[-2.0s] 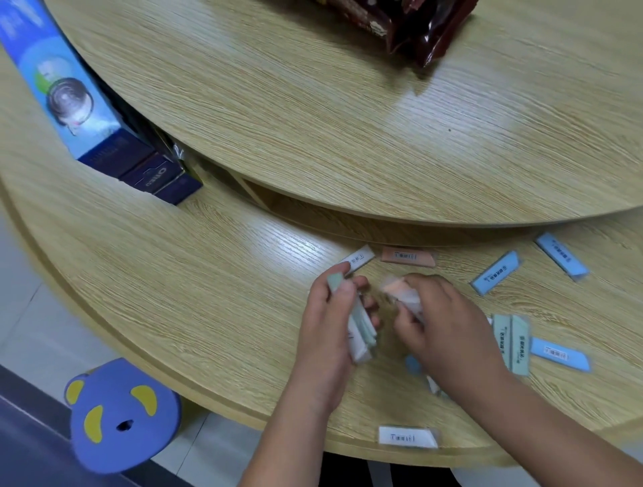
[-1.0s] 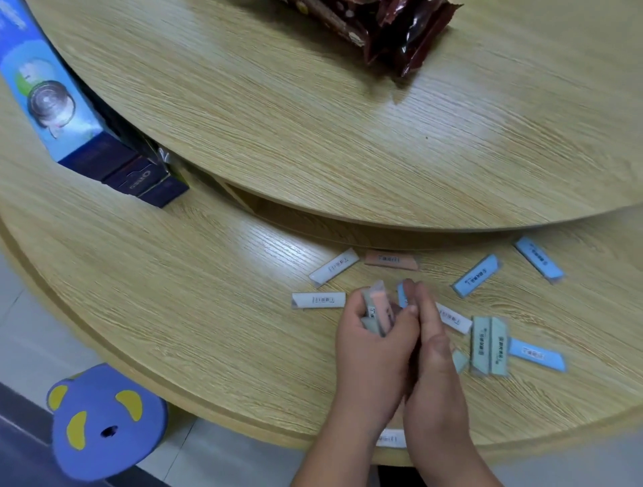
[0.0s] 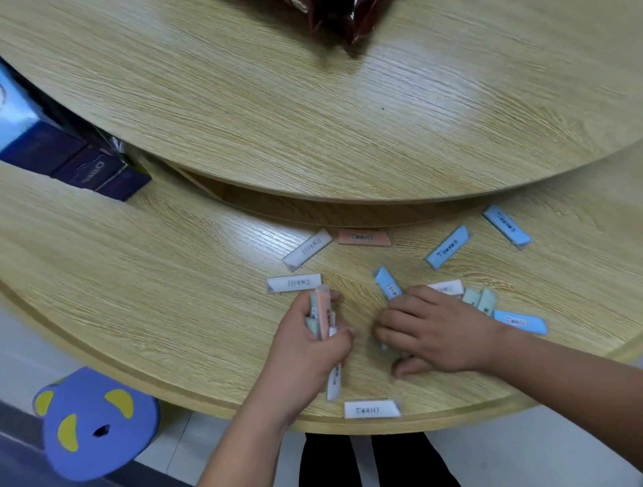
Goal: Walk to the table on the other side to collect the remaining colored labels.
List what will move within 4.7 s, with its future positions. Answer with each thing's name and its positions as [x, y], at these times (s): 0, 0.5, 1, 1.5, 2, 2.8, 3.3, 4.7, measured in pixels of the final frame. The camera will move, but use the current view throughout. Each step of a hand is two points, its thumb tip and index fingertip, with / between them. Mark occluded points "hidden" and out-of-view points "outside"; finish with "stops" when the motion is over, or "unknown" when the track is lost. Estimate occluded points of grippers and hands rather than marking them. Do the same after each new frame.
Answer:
bunch of pastel labels: [321, 321] [328, 320] [348, 292] [355, 297] [345, 308] [256, 308] [244, 306] [300, 295]
pink label: [323, 309] [328, 310] [346, 267] [342, 260] [339, 276] [242, 274] [231, 276] [292, 266]
white label: [307, 249] [307, 249] [307, 249] [307, 249] [307, 249] [307, 249] [298, 268] hidden
white label: [446, 288] [454, 273] stops
blue label: [388, 283] [410, 283] [399, 283] [381, 284] [381, 284] [381, 284] [381, 284] hidden
green label: [470, 298] [470, 298] [467, 313] stops
green label: [487, 301] [487, 303] [484, 315] stops
left hand: [352, 329]/[346, 295] [365, 326]/[351, 293] [374, 297]/[365, 272] [391, 297]/[368, 280] [385, 314]/[370, 298] [292, 302]/[275, 288] [275, 297]/[256, 286] [332, 293]/[312, 287]
right hand: [388, 366]/[380, 325] [387, 324]/[397, 322] [388, 267]/[360, 268] [410, 268]/[346, 259] [421, 285]/[362, 257] [317, 268]/[309, 245] [298, 300]/[301, 266] [372, 277]/[366, 263]

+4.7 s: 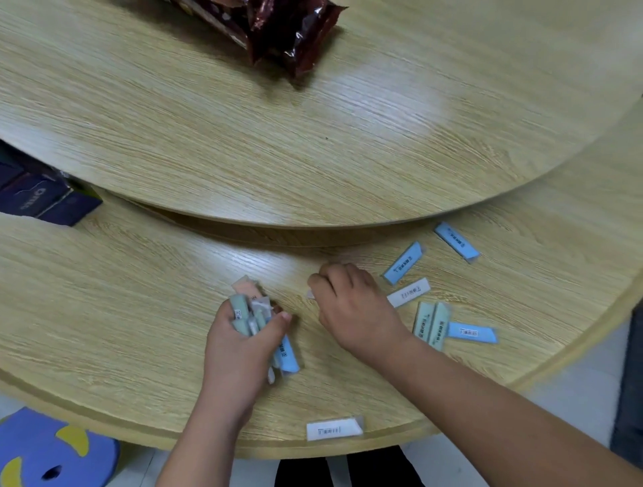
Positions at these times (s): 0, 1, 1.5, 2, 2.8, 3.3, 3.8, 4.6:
bunch of pastel labels: [256, 318] [272, 327] [280, 329] [300, 325] [307, 334] [312, 329] [317, 325] [321, 321]
bunch of blue and white labels: [312, 294] [413, 313] [413, 310] [390, 308] [379, 314] [402, 277] [389, 278] [384, 290]
pink label: [247, 289] [264, 297] [274, 300] [296, 295] [305, 304] [309, 300] [313, 296] [318, 292]
blue label: [403, 263] [403, 263] [403, 263] [403, 263] [403, 263] [403, 263] [383, 262] [376, 284]
blue label: [472, 332] [432, 292] hidden hidden hidden hidden hidden hidden
green label: [423, 321] [404, 317] [408, 314] [393, 317] [368, 321] [397, 289] [374, 288] [370, 328]
green label: [439, 325] hidden hidden hidden [389, 325] [416, 288] [403, 295] [398, 317]
left hand: [288, 314]/[269, 309] [303, 323]/[287, 317] [313, 326]/[296, 319] [333, 327]/[314, 317] [339, 339]/[321, 330] [342, 335]/[327, 325] [346, 332]/[331, 322] [351, 327]/[335, 319]
right hand: [330, 295]/[324, 282] [392, 313]/[443, 288] [392, 312]/[447, 285] [381, 315]/[409, 287] [379, 316]/[388, 289] [403, 266]/[402, 249] [394, 276]/[388, 244] [402, 291]/[388, 274]

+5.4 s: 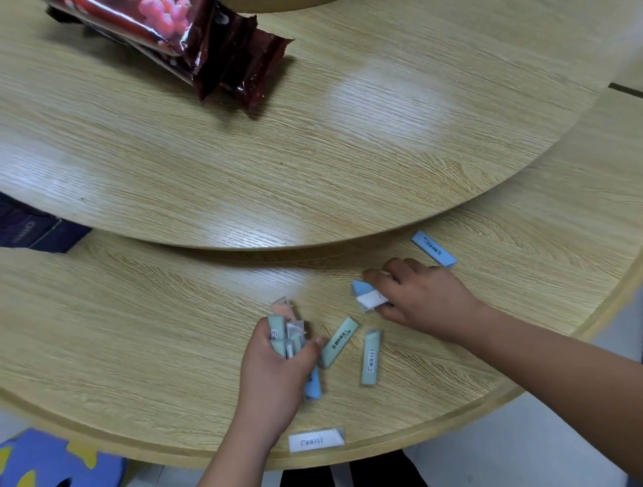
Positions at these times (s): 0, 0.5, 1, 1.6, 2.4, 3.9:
bunch of pastel labels: [288, 337] [298, 335] [338, 343] [339, 340] [335, 344] [319, 350]
bunch of blue and white labels: [369, 295] [441, 248] [417, 251] [407, 258] [402, 262] [434, 299]
blue label: [433, 249] [444, 252] [420, 256] [406, 263] [399, 267] [392, 278]
green label: [340, 341] [340, 341] [351, 329] [346, 340] hidden hidden
left hand: [322, 340]/[302, 332] [330, 340]/[314, 333] [352, 348]/[339, 330] [343, 343]/[330, 320] [327, 378]/[323, 351] [322, 358]/[310, 332]
right hand: [376, 301]/[374, 275] [434, 260]/[436, 236] [416, 266]/[432, 233] [407, 275]/[421, 252] [408, 280]/[415, 259] [423, 279]/[415, 273]

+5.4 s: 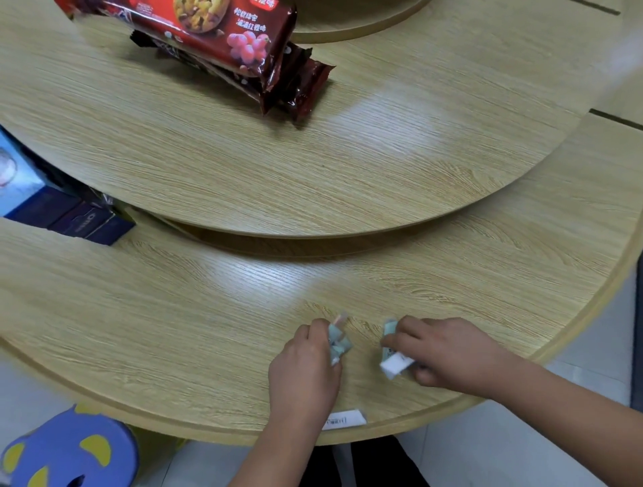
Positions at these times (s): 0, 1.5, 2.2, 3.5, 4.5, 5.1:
bunch of pastel labels: [338, 341] [293, 343] [294, 343] [302, 349] [307, 354] [315, 346]
bunch of blue and white labels: [396, 362] [332, 425] [344, 395] [367, 374] [407, 404] [398, 371]
white label: [344, 420] [333, 419] [351, 384] [372, 368] [415, 399] [405, 368]
blue label: hidden hidden hidden [403, 403] hidden [379, 376]
left hand: [336, 351]/[332, 334] [293, 353]/[287, 339] [296, 355]/[288, 337] [304, 357]/[295, 344] [305, 358]/[302, 347] [312, 355]/[304, 335]
right hand: [416, 368]/[392, 348] [344, 445]/[336, 420] [352, 413]/[349, 379] [402, 386]/[390, 363] [434, 420]/[419, 389] [426, 392]/[415, 365]

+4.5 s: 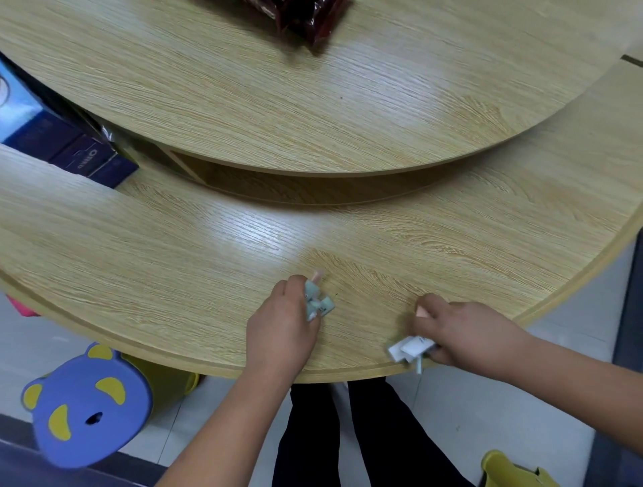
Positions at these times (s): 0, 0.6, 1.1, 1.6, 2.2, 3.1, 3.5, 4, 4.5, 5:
bunch of pastel labels: [316, 299] [324, 293] [335, 298] [343, 297] [381, 273] [477, 214] [481, 202] [493, 201] [544, 157] outside
bunch of blue and white labels: [412, 348] [404, 319] [395, 318] [384, 310] [435, 290] [566, 220] [602, 170] [591, 164] [618, 150] outside
white label: [417, 346] [410, 318] [399, 320] [383, 307] hidden hidden hidden hidden hidden hidden
blue label: hidden [385, 323] [381, 309] hidden hidden hidden hidden hidden hidden hidden
green label: hidden hidden hidden hidden hidden [611, 181] [601, 165] [587, 165] hidden hidden
left hand: [315, 304]/[312, 293] [321, 301]/[314, 282] [326, 320]/[322, 286] [342, 303]/[335, 281] [393, 291]/[382, 273] [508, 233]/[498, 215] [498, 205]/[483, 193] [508, 205]/[495, 192] [580, 158]/[564, 144] outside
right hand: [436, 363]/[424, 334] [429, 338]/[421, 313] [417, 339]/[417, 318] [400, 337]/[403, 314] [420, 304]/[436, 301] [531, 219]/[536, 218] [584, 180]/[592, 185] [584, 179]/[591, 171] [589, 164]/[598, 161] outside

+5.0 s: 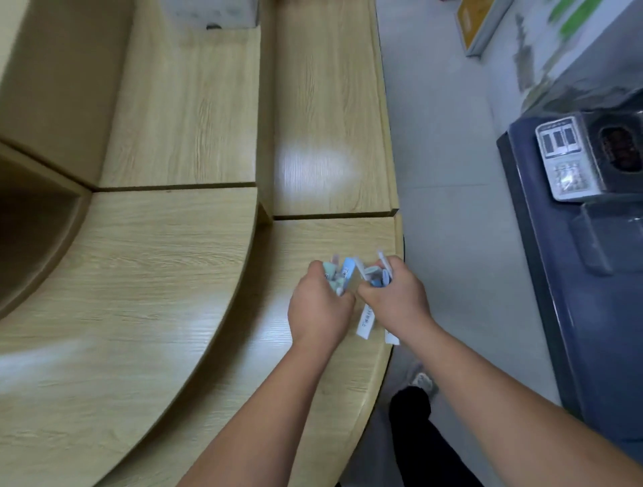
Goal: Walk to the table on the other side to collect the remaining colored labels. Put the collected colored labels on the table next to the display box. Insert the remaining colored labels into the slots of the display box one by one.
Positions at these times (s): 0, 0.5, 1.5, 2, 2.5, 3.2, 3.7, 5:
bunch of pastel labels: [338, 275] [364, 157] [302, 63] [292, 88] [296, 82] [294, 90] hidden hidden
bunch of blue and white labels: [375, 276] [434, 127] outside [290, 45] [292, 30] [292, 35] [292, 35] hidden
white label: hidden hidden hidden hidden hidden [291, 108] [295, 106] [287, 30]
green label: hidden hidden hidden hidden hidden [294, 100] [298, 98] outside
left hand: [344, 292]/[334, 280] [379, 164]/[370, 154] [316, 52]/[306, 54] [302, 78]/[290, 83] [302, 58]/[277, 85] [296, 102]/[282, 116] [298, 106]/[295, 108] [293, 33]/[285, 18]
right hand: [364, 284]/[370, 274] [423, 146]/[426, 140] [322, 13]/[321, 6] [299, 54]/[288, 50] [302, 43]/[277, 32] [312, 41]/[296, 40] [298, 92]/[280, 99] outside

